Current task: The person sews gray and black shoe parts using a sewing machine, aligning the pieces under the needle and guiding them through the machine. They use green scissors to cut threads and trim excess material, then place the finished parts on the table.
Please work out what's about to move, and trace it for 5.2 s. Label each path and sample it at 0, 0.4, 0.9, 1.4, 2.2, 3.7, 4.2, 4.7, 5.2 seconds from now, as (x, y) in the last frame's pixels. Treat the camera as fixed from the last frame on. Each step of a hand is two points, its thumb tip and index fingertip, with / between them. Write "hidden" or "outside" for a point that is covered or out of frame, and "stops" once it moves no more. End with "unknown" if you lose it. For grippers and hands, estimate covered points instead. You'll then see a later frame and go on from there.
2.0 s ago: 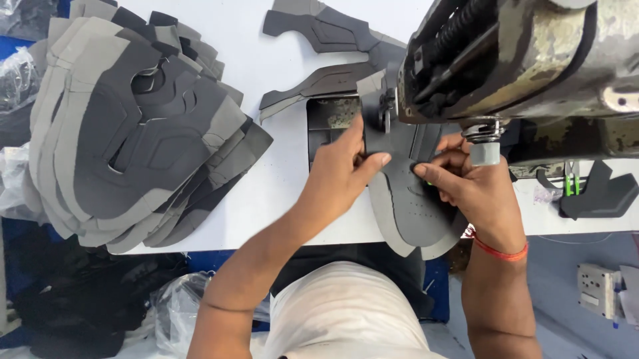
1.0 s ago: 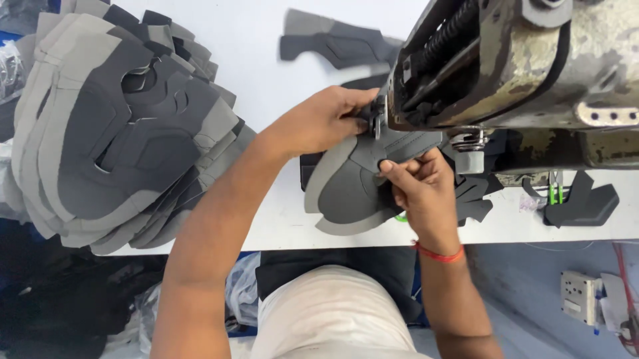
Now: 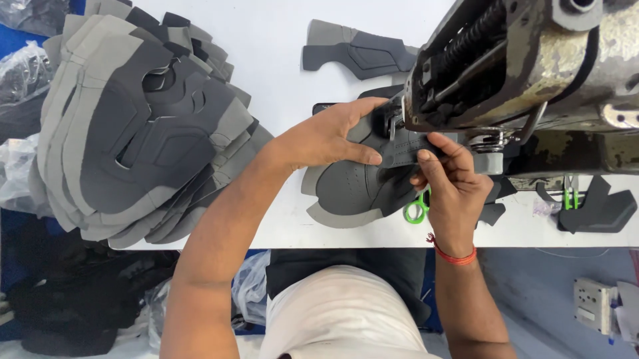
green scissors: (417, 204) (417, 204) (417, 204) (417, 204) (417, 204) (431, 215) (446, 220) (365, 256) (336, 218)
gray and black shoe upper: (371, 55) (371, 55) (371, 55) (371, 55) (371, 55) (371, 55) (287, 84) (224, 149) (229, 152)
gray and black shoe upper: (364, 172) (370, 163) (383, 156) (393, 163) (398, 163) (399, 151) stops
left hand: (383, 167)/(397, 106) (384, 158)/(406, 98) (389, 140)/(404, 78) (389, 142)/(385, 86) (391, 147)/(386, 108) (331, 120)/(335, 123) (287, 55)/(280, 53) (216, 149)/(187, 115) (214, 156)/(183, 123)
right hand: (424, 155)/(430, 138) (426, 141)/(430, 133) (419, 213)/(362, 250) (417, 186)/(408, 198) (437, 182)/(445, 181) (434, 214)/(448, 211) (446, 223)/(446, 225) (418, 308)/(377, 288) (381, 259)/(360, 254)

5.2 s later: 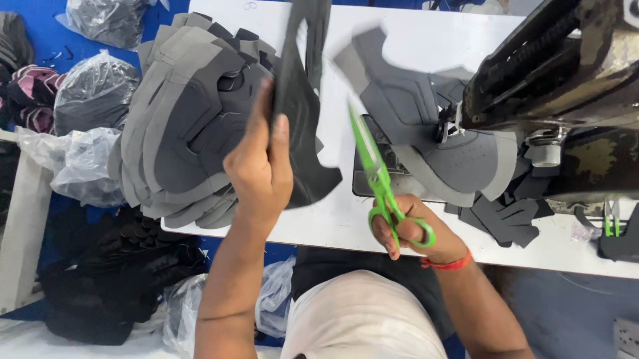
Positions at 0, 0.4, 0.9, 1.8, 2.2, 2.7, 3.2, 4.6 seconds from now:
green scissors: (380, 184) (401, 193) (409, 196) stops
gray and black shoe upper: (298, 115) (349, 15) hidden hidden hidden hidden hidden hidden
gray and black shoe upper: (431, 145) (431, 145) (445, 135) (423, 100) (440, 117) stops
left hand: (283, 119)/(269, 84) (361, 95)/(342, 123) (423, 132)/(418, 133) (421, 117)/(421, 129) (408, 172)/(402, 177) (400, 240)/(389, 239) (402, 236)/(391, 235) (196, 133)/(162, 117)
right hand: (417, 228)/(391, 233) (410, 224)/(422, 211) (467, 180)/(494, 147) (480, 135)/(478, 145) (525, 121)/(527, 107) (624, 7)/outside unknown

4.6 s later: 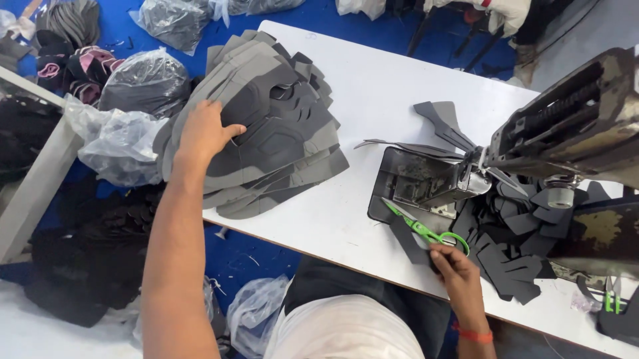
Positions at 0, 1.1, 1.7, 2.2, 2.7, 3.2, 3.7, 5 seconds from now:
gray and black shoe upper: (255, 120) (388, 220) (487, 283) (450, 254) (443, 250) (442, 246) (431, 252) (426, 256)
small black overlay panel: (411, 239) hidden hidden (563, 274) (431, 243) (429, 241) (408, 241) (405, 242)
left hand: (242, 127)/(219, 106) (348, 223)/(335, 216) (437, 276)/(447, 261) (411, 238)/(417, 231) (410, 237)/(416, 236) (420, 255)/(420, 238) (395, 244)/(398, 232) (406, 270)/(405, 260)
right hand: (434, 254)/(429, 248) (389, 311)/(389, 295) (501, 300)/(507, 293) (553, 292)/(560, 285) (418, 279)/(424, 260) (419, 278)/(423, 261) (441, 271)/(434, 253) (418, 282)/(430, 258)

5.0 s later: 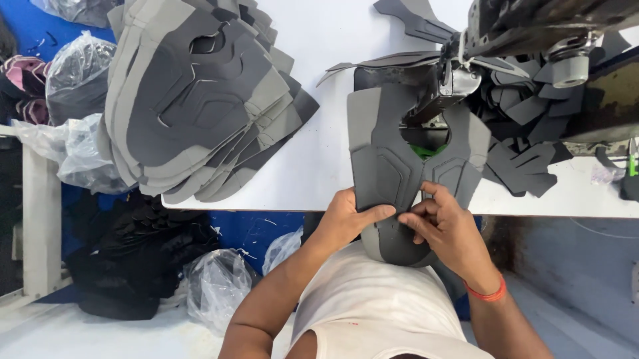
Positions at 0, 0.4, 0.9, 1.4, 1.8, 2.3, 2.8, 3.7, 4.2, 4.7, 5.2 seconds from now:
gray and black shoe upper: (414, 184) (420, 194) (429, 191) (429, 192) (431, 190) (443, 194) (446, 192) (446, 189) (442, 178) (463, 177) (459, 177)
small black overlay panel: (384, 179) (379, 174) (384, 166) (386, 165) (387, 166) (402, 171) (407, 172) (409, 173) (424, 188) (446, 185) (441, 187)
left hand: (391, 210)/(390, 199) (392, 204)/(390, 195) (401, 197)/(397, 185) (403, 198)/(397, 187) (404, 197)/(398, 186) (414, 202)/(410, 191) (420, 203)/(417, 192) (420, 204)/(419, 194) (423, 221)/(419, 205) (438, 219)/(422, 192) (432, 200)/(414, 195)
right hand: (408, 218)/(417, 187) (481, 201)/(503, 176) (447, 215)/(447, 203) (447, 215)/(448, 202) (447, 214)/(446, 202) (459, 220)/(459, 206) (466, 222)/(478, 205) (461, 217)/(465, 192) (441, 221)/(445, 216) (453, 227)/(461, 225) (448, 229)/(459, 227)

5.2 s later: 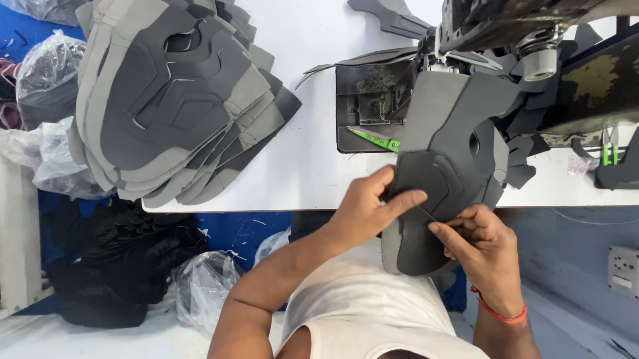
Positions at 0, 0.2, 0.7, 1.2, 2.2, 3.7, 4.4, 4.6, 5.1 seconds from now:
gray and black shoe upper: (447, 175) (438, 178) (429, 185) (431, 170) (432, 139) (406, 111) (386, 107) stops
small black overlay panel: (429, 184) (424, 188) (420, 185) (425, 168) (427, 106) (418, 81) (408, 73) stops
left hand: (421, 199)/(403, 194) (413, 180)/(395, 183) (403, 166)/(379, 179) (407, 148)/(388, 161) (410, 81)/(395, 97) (397, 75)/(409, 31) (402, 90)/(401, 41) (403, 92)/(406, 37) (396, 92)/(412, 31)
right hand: (438, 226)/(449, 223) (435, 228)/(448, 212) (430, 229)/(441, 199) (432, 215)/(442, 183) (438, 155)/(471, 93) (426, 107)/(439, 97) (420, 93)/(428, 83) (433, 86)/(430, 71) (432, 84)/(430, 76)

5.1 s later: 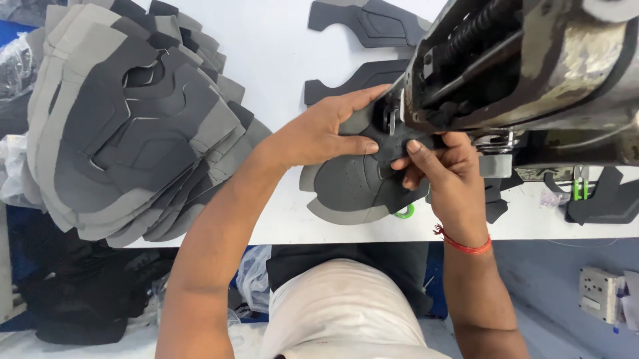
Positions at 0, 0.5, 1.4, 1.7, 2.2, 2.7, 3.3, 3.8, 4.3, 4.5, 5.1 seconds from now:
green scissors: (405, 210) (405, 210) (405, 210) (405, 210) (405, 210) (405, 210) (381, 186) (379, 198) (355, 202) (326, 187) (355, 181)
gray and black shoe upper: (384, 40) (384, 40) (384, 40) (384, 40) (384, 40) (384, 40) (384, 40) (307, 52) (200, 168) (185, 176) (181, 101)
gray and black shoe upper: (367, 162) (365, 146) (384, 155) (387, 156) (393, 158) (393, 146) (395, 136) stops
small black overlay panel: (391, 143) (376, 101) (376, 95) (360, 101) (364, 109) (359, 107) (371, 109) stops
left hand: (377, 155)/(395, 88) (379, 123)/(391, 57) (378, 123)/(381, 92) (378, 137)/(367, 106) (381, 141)/(367, 113) (383, 135)/(362, 112) (319, 108)/(300, 81) (320, 67)/(309, 60) (285, 152)/(267, 110) (285, 157)/(265, 116) (247, 69)/(248, 46)
right hand: (415, 144)/(413, 133) (421, 175)/(423, 165) (421, 189)/(417, 190) (442, 177)/(441, 178) (453, 163)/(454, 163) (458, 139)/(460, 140) (414, 199)/(420, 186) (400, 225)/(402, 212) (355, 241)/(373, 223) (332, 229)/(349, 213) (377, 207)/(387, 192)

